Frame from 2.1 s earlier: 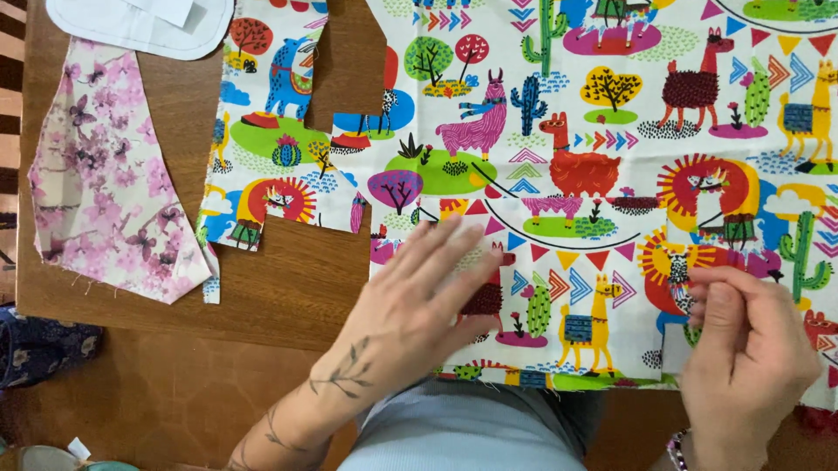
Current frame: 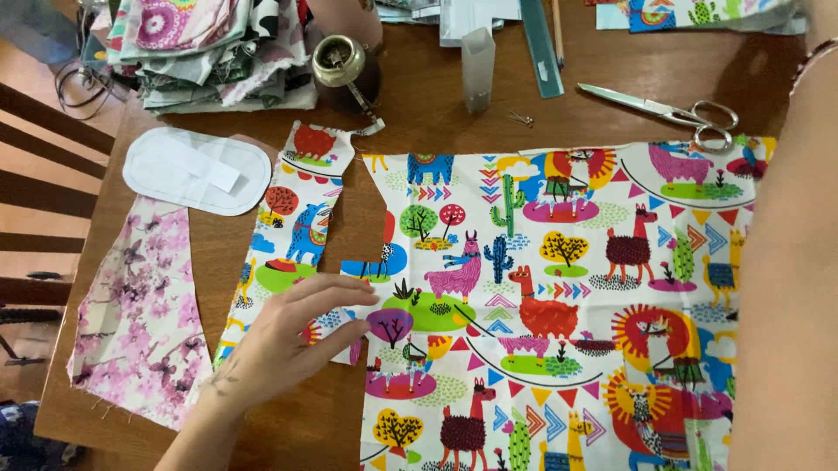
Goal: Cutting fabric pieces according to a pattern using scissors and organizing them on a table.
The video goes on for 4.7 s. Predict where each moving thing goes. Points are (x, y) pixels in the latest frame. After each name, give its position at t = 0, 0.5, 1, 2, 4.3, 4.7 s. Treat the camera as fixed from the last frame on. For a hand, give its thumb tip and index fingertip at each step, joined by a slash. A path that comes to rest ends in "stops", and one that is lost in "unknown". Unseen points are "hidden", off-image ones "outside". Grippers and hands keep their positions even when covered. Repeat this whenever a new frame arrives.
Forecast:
llama-print fabric cutout with sun and cactus: (700, 13) (617, 147) (560, 237) (522, 264) hidden hidden
left hand: (365, 326)/(376, 302) (454, 217)/(505, 207) (428, 285)/(426, 244) (425, 259)/(415, 216) (403, 331)/(414, 294) (439, 417)/(428, 394)

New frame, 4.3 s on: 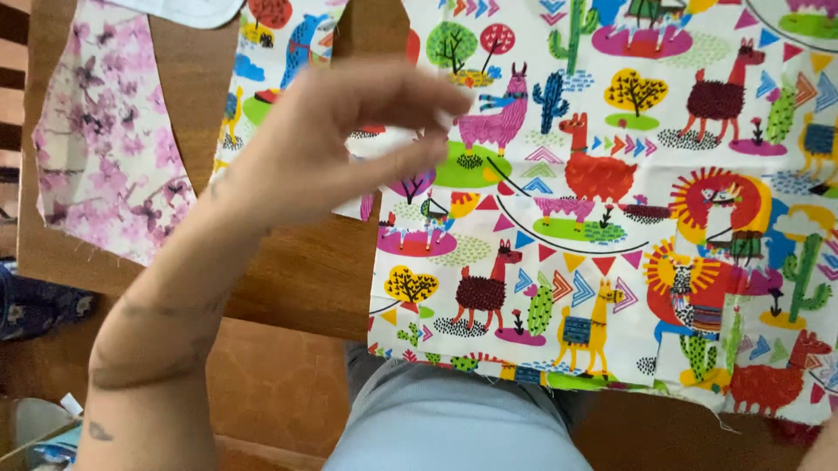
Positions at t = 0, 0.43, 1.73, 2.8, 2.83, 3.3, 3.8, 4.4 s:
left hand: (446, 150)/(465, 100) (470, 268)/(460, 242) (528, 338)/(538, 300) (406, 292)/(407, 221) (405, 293)/(404, 219) (403, 298)/(407, 237) (396, 246)/(403, 230) (397, 245)/(405, 231)

